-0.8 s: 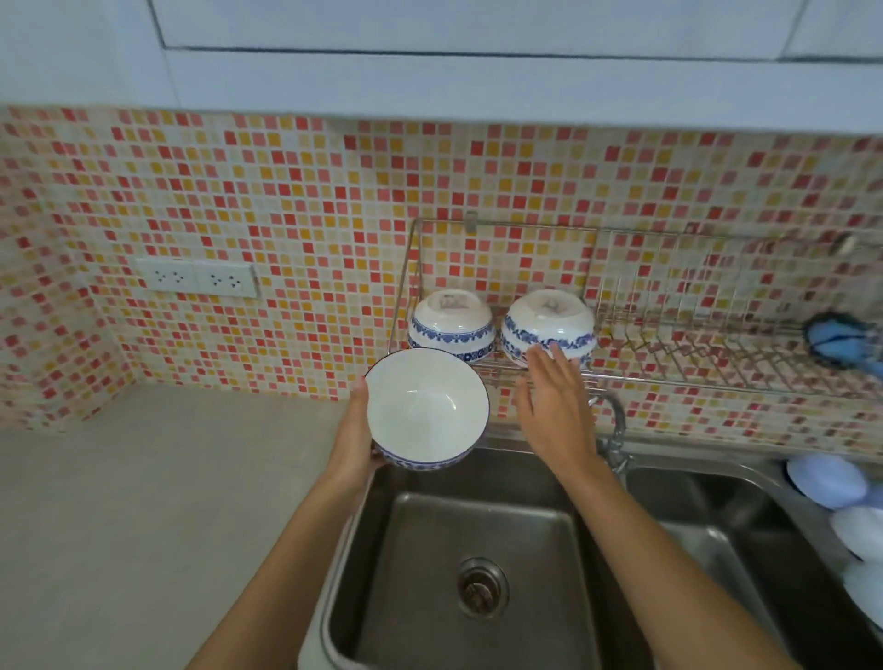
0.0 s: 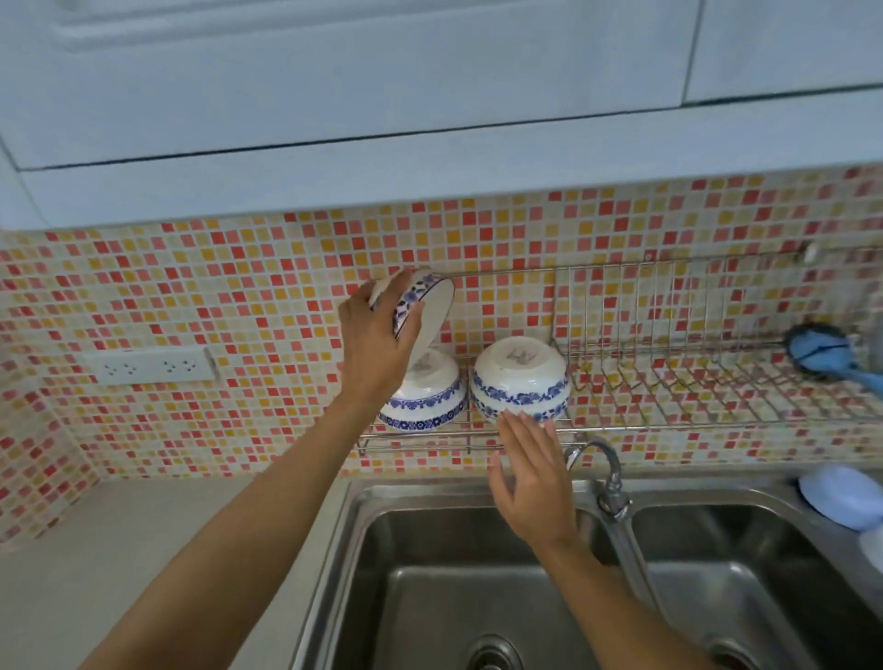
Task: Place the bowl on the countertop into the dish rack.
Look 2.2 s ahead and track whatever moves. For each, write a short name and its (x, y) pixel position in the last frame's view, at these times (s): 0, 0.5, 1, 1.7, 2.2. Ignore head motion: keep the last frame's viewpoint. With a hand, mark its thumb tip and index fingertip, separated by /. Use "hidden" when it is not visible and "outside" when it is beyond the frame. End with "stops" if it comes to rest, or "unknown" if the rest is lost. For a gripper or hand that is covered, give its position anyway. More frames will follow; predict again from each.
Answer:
white bowl with blue floral pattern: (415, 312) (426, 336) (432, 367) (423, 375) (416, 375)
left hand: (418, 301)/(410, 272) (440, 358)/(435, 323) (449, 386)/(451, 354) (445, 409)/(457, 384) (420, 432)/(401, 383)

